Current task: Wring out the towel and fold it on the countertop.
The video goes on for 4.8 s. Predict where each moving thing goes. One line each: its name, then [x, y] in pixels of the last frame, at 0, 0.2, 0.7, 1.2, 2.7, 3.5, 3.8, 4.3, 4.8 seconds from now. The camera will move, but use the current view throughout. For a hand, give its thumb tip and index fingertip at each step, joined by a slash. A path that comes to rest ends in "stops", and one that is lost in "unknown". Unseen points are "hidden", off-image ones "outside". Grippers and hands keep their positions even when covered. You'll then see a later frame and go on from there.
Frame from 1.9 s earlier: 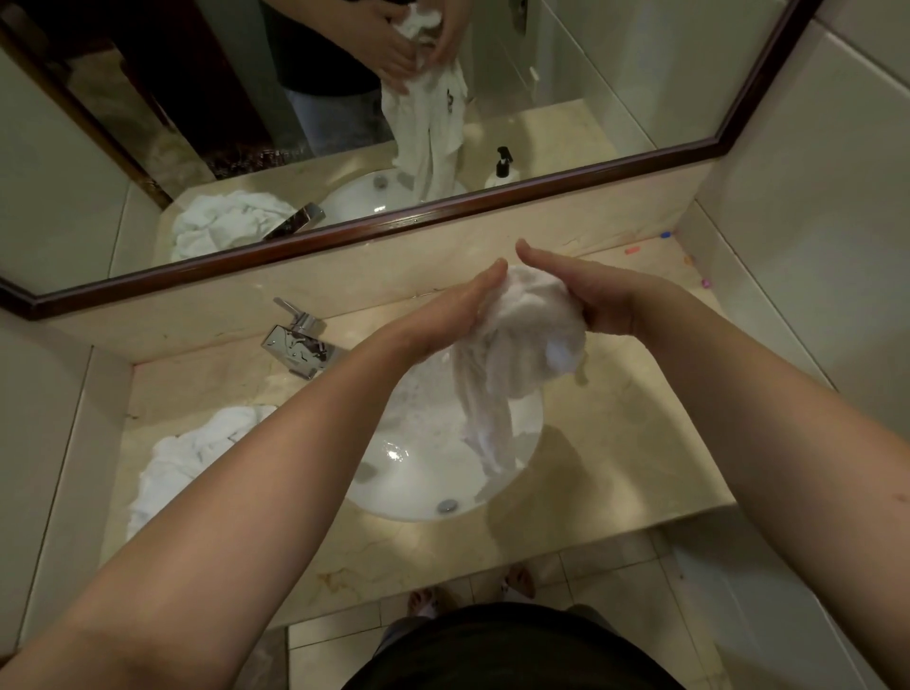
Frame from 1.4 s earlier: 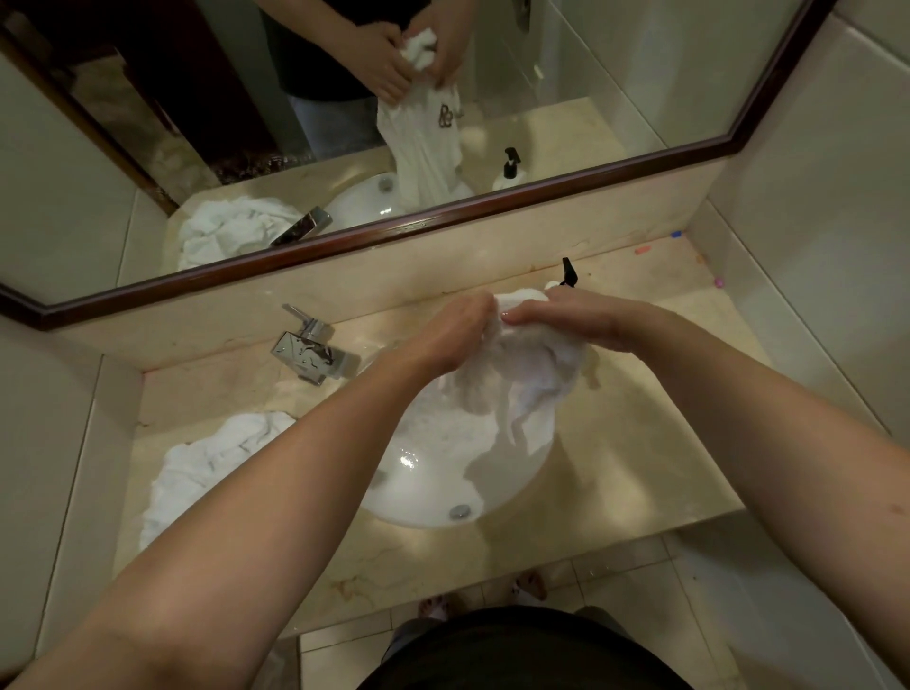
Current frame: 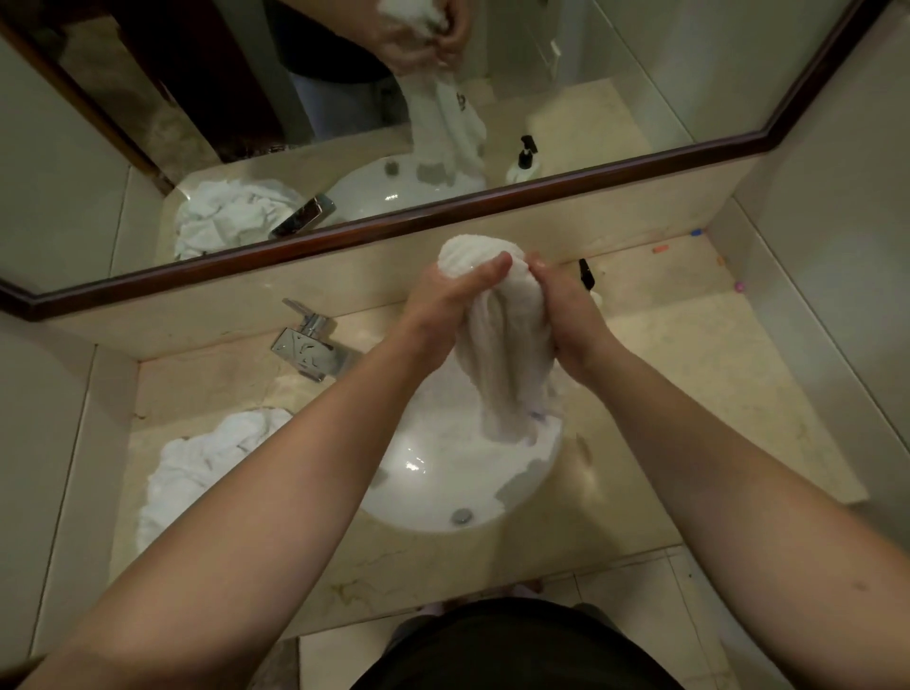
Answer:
wet white towel: [505, 327] [509, 309] [466, 328] [450, 345] [407, 397] [431, 378] [434, 355] [459, 378] [451, 350]
left hand: [511, 263]/[504, 260] [517, 255]/[513, 260] [443, 241]/[443, 255] [406, 250]/[457, 269] [417, 327]/[416, 346] [409, 278]/[422, 297] [419, 278]/[429, 307] [424, 290]/[449, 312] [443, 260]/[444, 295]
right hand: [525, 251]/[490, 277] [530, 251]/[476, 295] [473, 251]/[428, 300] [430, 314]/[414, 332] [420, 350]/[407, 403] [414, 303]/[402, 342] [445, 309]/[429, 366] [439, 314]/[447, 369] [462, 288]/[430, 325]

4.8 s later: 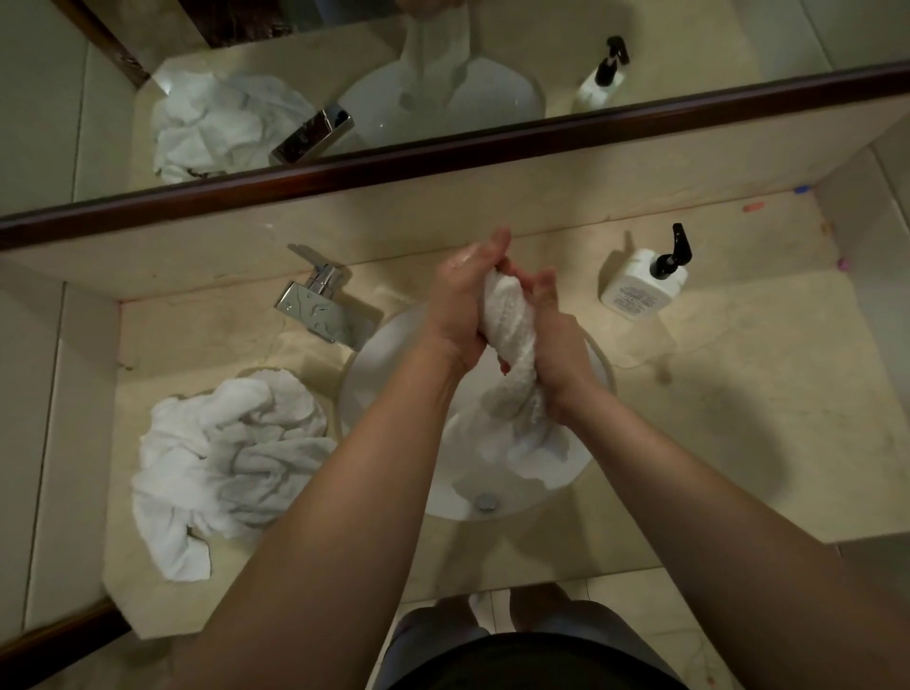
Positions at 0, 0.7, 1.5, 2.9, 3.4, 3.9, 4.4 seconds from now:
wet white towel: [515, 349] [503, 322] [518, 328] [533, 286] [510, 294] [504, 309] [509, 329]
left hand: [518, 226]/[512, 273] [469, 254]/[493, 289] [531, 255]/[552, 277] [525, 253]/[515, 252] [505, 243]/[500, 253] [502, 280]/[492, 285] [498, 274]/[514, 277]
right hand: [543, 268]/[483, 306] [525, 296]/[493, 348] [487, 227]/[498, 282] [547, 299]/[517, 329] [531, 242]/[492, 289] [509, 304]/[506, 339] [516, 323]/[499, 349]

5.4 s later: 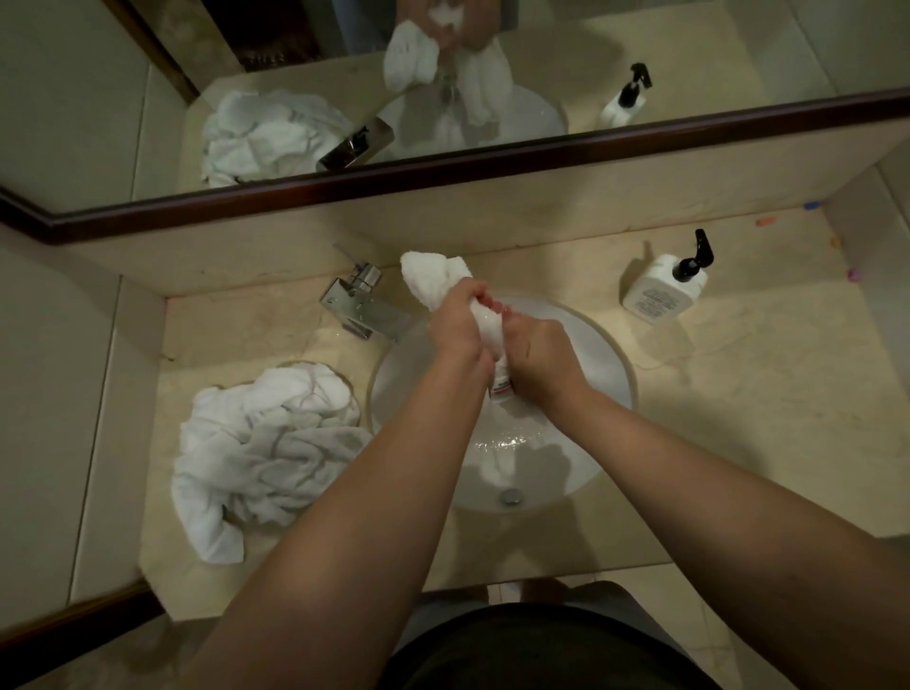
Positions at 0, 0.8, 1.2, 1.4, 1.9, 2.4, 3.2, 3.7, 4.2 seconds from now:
wet white towel: [486, 322] [490, 302] [471, 312] [466, 304] [458, 304] [459, 301] [459, 292] [475, 299] [474, 292]
left hand: [491, 291]/[485, 301] [514, 284]/[516, 298] [490, 280]/[493, 292] [479, 260]/[479, 273] [460, 263]/[453, 281] [431, 262]/[458, 273] [486, 289]/[479, 295] [474, 269]/[476, 282] [479, 241]/[497, 247]
right hand: [505, 305]/[491, 333] [550, 260]/[527, 301] [498, 251]/[491, 292] unknown

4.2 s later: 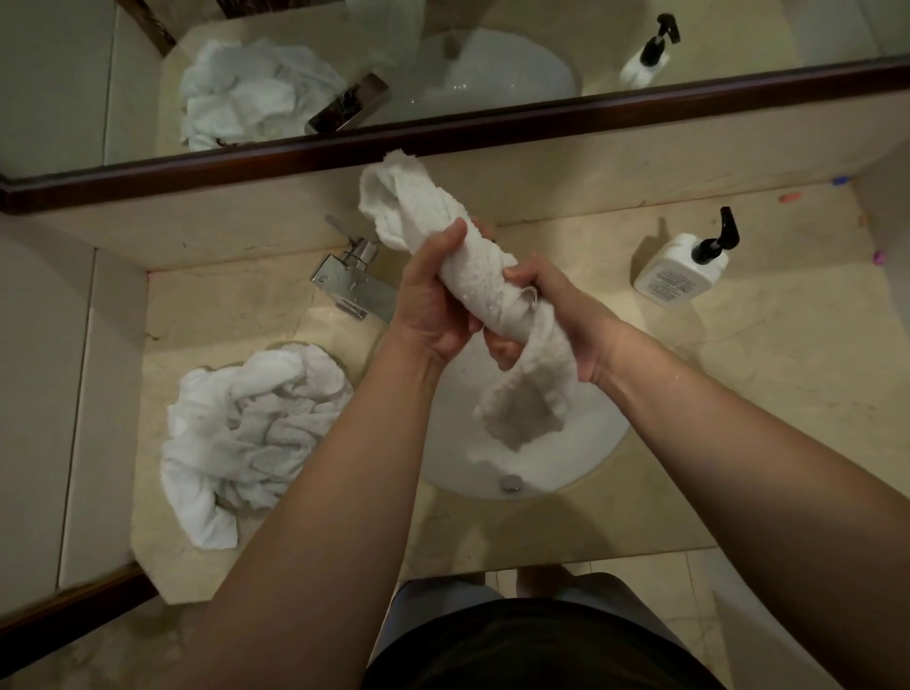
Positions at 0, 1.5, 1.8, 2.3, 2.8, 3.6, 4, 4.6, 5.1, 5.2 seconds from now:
wet white towel: [481, 277] [432, 273] [452, 292] [455, 282] [422, 266] [384, 279] [386, 287] [415, 285] [409, 274] [402, 271]
left hand: [489, 221]/[507, 226] [491, 255]/[501, 282] [465, 269]/[473, 273] [463, 232]/[465, 253] [414, 233]/[442, 244] [425, 267]/[416, 277] [423, 255]/[412, 280] [422, 241]/[430, 243] [432, 234]/[424, 257] [429, 238]/[424, 259]
right hand: [494, 269]/[477, 320] [481, 272]/[485, 303] [557, 233]/[534, 267] [493, 248]/[444, 329] [455, 293]/[452, 326] [454, 274]/[448, 334] [429, 329]/[441, 344] [447, 271]/[428, 337] [464, 256]/[449, 326] [463, 258]/[453, 338]

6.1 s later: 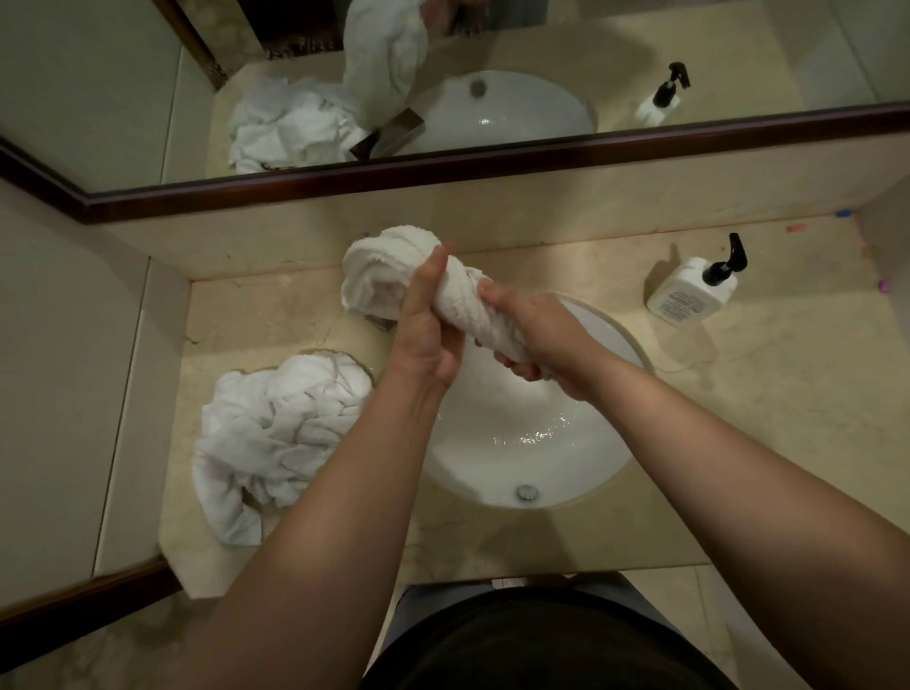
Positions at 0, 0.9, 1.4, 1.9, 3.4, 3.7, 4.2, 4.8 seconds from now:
wet white towel: [444, 287] [444, 281] [472, 299] [452, 274] [683, 306] [735, 366] [860, 432] outside
left hand: [469, 251]/[469, 256] [480, 256]/[479, 273] [486, 245]/[508, 263] [508, 258]/[502, 273] [665, 268]/[698, 298] [742, 379]/[748, 385] [824, 353]/[824, 389] outside
right hand: [480, 280]/[479, 330] [495, 294]/[490, 313] [502, 297]/[511, 362] [525, 297]/[522, 341] [727, 260]/[689, 292] [773, 335]/[745, 366] [881, 433]/[877, 429] outside

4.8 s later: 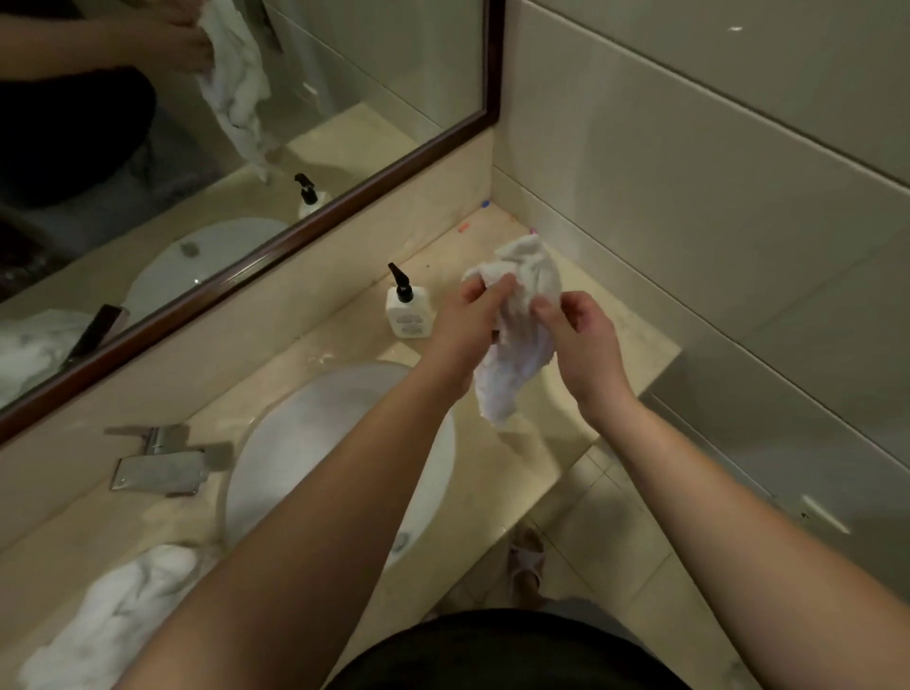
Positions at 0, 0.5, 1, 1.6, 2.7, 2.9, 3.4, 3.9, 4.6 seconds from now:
wet white towel: [515, 324] [542, 299] [545, 298] [537, 318] [556, 346] [556, 349] [568, 335] [595, 320] [599, 359]
left hand: [509, 282]/[520, 287] [526, 261]/[530, 262] [500, 262]/[531, 267] [509, 291]/[506, 287] [560, 344]/[550, 370] [556, 341]/[559, 357] [548, 291]/[542, 313] [495, 260]/[492, 284] [506, 246]/[504, 256]
right hand: [538, 298]/[540, 310] [562, 254]/[550, 266] [568, 248]/[569, 269] [579, 292]/[564, 292] [579, 356]/[590, 365] [591, 358]/[592, 367] [614, 318]/[606, 324] [740, 288]/[721, 290] [754, 321]/[734, 327]

